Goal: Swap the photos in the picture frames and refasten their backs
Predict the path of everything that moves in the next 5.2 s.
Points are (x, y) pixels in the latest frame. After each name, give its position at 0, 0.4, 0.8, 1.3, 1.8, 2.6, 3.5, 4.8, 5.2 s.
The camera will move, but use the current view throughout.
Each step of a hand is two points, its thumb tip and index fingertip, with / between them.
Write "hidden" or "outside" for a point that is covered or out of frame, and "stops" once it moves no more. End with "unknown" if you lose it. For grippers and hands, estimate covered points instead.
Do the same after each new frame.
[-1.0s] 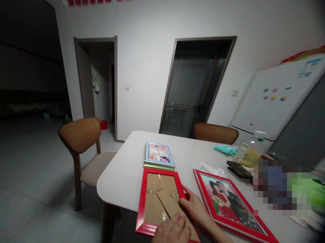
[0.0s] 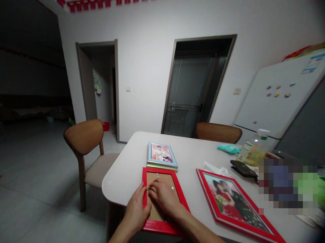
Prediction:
red picture frame: (164, 198) (165, 199) (167, 198) (166, 198) (174, 204) (180, 197) (175, 200) (178, 207) (177, 201)
brown backing board with pointed stand: (165, 189) (165, 189) (165, 189) (165, 196) (174, 190) (135, 190) (129, 188) stops
purple wedding photo with cream back: hidden hidden hidden hidden hidden (177, 193) (151, 193) (177, 189) (176, 192)
left hand: (148, 202)/(147, 187) (149, 202)/(147, 186) (150, 202)/(148, 186) (151, 201)/(150, 186) (160, 192)/(158, 183) (129, 186)/(127, 172) (136, 201)/(133, 187) (160, 197)/(155, 184) (165, 232)/(170, 211)
right hand: (153, 189)/(151, 188) (159, 177)/(158, 176) (163, 187)/(158, 178) (169, 207)/(163, 195) (174, 192)/(168, 182) (190, 185)/(186, 175) (191, 191)/(189, 185) (187, 182)/(180, 177) (184, 184)/(176, 178)

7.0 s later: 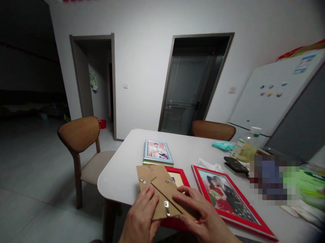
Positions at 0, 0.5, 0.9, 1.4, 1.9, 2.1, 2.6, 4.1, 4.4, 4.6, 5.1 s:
red picture frame: (175, 186) (176, 195) (165, 194) (162, 194) (163, 195) (162, 193) (162, 195) (163, 188) (187, 175) (207, 177) (233, 193)
brown backing board with pointed stand: (159, 191) (177, 193) (167, 193) (162, 192) (162, 192) (162, 192) (162, 192) (166, 187) (198, 165) hidden hidden
purple wedding photo with cream back: (176, 179) hidden hidden hidden hidden hidden hidden hidden hidden (206, 175) (232, 191)
left hand: (156, 215)/(161, 198) (176, 220)/(174, 197) (162, 227)/(159, 204) (159, 224)/(156, 209) (159, 225)/(156, 207) (159, 224)/(156, 206) (157, 226)/(156, 203) (153, 217)/(152, 201) (181, 198)/(172, 187) (196, 185)/(177, 164) (213, 212)/(210, 193)
right hand: (182, 215)/(173, 198) (189, 213)/(184, 201) (175, 204)/(170, 198) (173, 188)/(171, 189) (172, 196)/(167, 194) (165, 215)/(160, 215) (156, 190)/(151, 189) (185, 175)/(180, 176) (179, 178)/(169, 182) (210, 174)/(204, 171) (238, 187)/(235, 189)

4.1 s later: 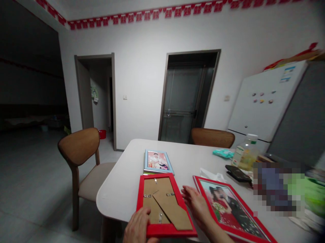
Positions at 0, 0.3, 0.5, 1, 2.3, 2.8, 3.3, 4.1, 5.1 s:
red picture frame: (161, 202) (181, 187) (201, 189) (234, 206) (218, 193) stops
brown backing board with pointed stand: (162, 201) (188, 177) hidden hidden hidden hidden hidden hidden hidden
purple wedding photo with cream back: hidden hidden (203, 186) (234, 204) (218, 192) stops
light blue picture frame: (158, 161) (158, 161) (158, 161) (158, 161) (157, 165) (169, 185) (159, 209) (160, 209) (158, 204)
left hand: (154, 237)/(152, 218) (180, 213)/(171, 202) (195, 198)/(175, 176) (217, 229)/(212, 207) (153, 184)/(152, 183) (163, 204)/(162, 189) outside/(185, 233) (149, 222)/(145, 200) (147, 223)/(145, 201)
right hand: (185, 187)/(180, 189) (178, 191)/(169, 196) (209, 186)/(203, 183) (241, 200)/(238, 202) (155, 179)/(153, 175) (184, 172)/(179, 167) (179, 206)/(175, 193) (165, 197)/(161, 190) (164, 231)/(157, 221)

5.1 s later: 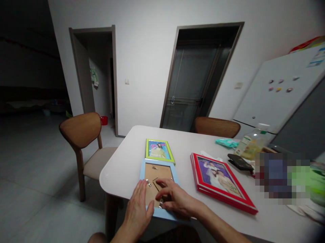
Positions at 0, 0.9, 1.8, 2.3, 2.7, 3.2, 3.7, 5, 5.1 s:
light blue picture frame: (160, 186) (171, 167) (165, 187) (168, 188) (167, 191) (165, 191) (166, 205) (168, 194) (168, 194)
brown backing board with rounded stand: (158, 182) (153, 175) (119, 178) stops
pink portrait photo with cream back: hidden hidden (166, 182) (152, 177) (142, 186) (140, 177) (168, 176) (169, 189) (168, 188)
left hand: (148, 201)/(146, 182) (142, 180)/(140, 169) (176, 208)/(172, 179) (149, 188)/(153, 170) (129, 198)/(126, 182) (134, 195)/(144, 183) (153, 188)/(148, 176) (160, 227)/(162, 199) (160, 229)/(162, 200)
right hand: (164, 208)/(158, 200) (160, 182)/(154, 172) (184, 178)/(184, 166) (182, 180)/(184, 169) (184, 188)/(182, 178) (173, 189)/(168, 181) (177, 173)/(171, 168) (177, 179)/(172, 172) (176, 179)/(172, 171)

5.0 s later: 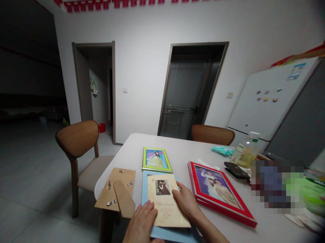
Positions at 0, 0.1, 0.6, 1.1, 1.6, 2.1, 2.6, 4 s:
light blue picture frame: (165, 206) (165, 206) (164, 204) (164, 204) (164, 204) (163, 201) (162, 201) (157, 199)
brown backing board with rounded stand: (117, 190) (117, 190) (117, 190) (120, 189) (162, 203) (168, 203) (158, 197) (158, 197)
left hand: outside/(159, 212) outside/(159, 213) outside/(158, 216) (103, 209)/(110, 192) (153, 228)/(156, 206) outside/(164, 220) (157, 239)/(158, 224) (152, 235)/(153, 222)
right hand: (174, 189)/(169, 181) (173, 189)/(169, 181) (172, 192)/(175, 177) (118, 213)/(122, 195) (180, 219)/(171, 206) (177, 218)/(170, 208) (174, 196)/(171, 198) (153, 203)/(144, 199)

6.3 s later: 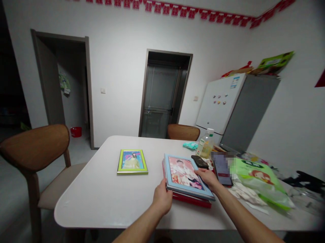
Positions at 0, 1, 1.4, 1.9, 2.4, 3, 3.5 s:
lime green picture frame: (133, 161) (132, 185) (134, 193) (116, 187) (123, 194) stops
left hand: (169, 191)/(169, 178) (138, 228)/(134, 197) (130, 221)/(134, 204) (104, 214)/(94, 194) (108, 227)/(110, 204) (112, 230)/(112, 221) (112, 230)/(112, 222)
right hand: (194, 171)/(194, 170) (141, 208)/(131, 202) (157, 186)/(154, 180) (125, 205)/(121, 194) (127, 212)/(122, 205) (117, 207)/(116, 205) (111, 191)/(109, 193)

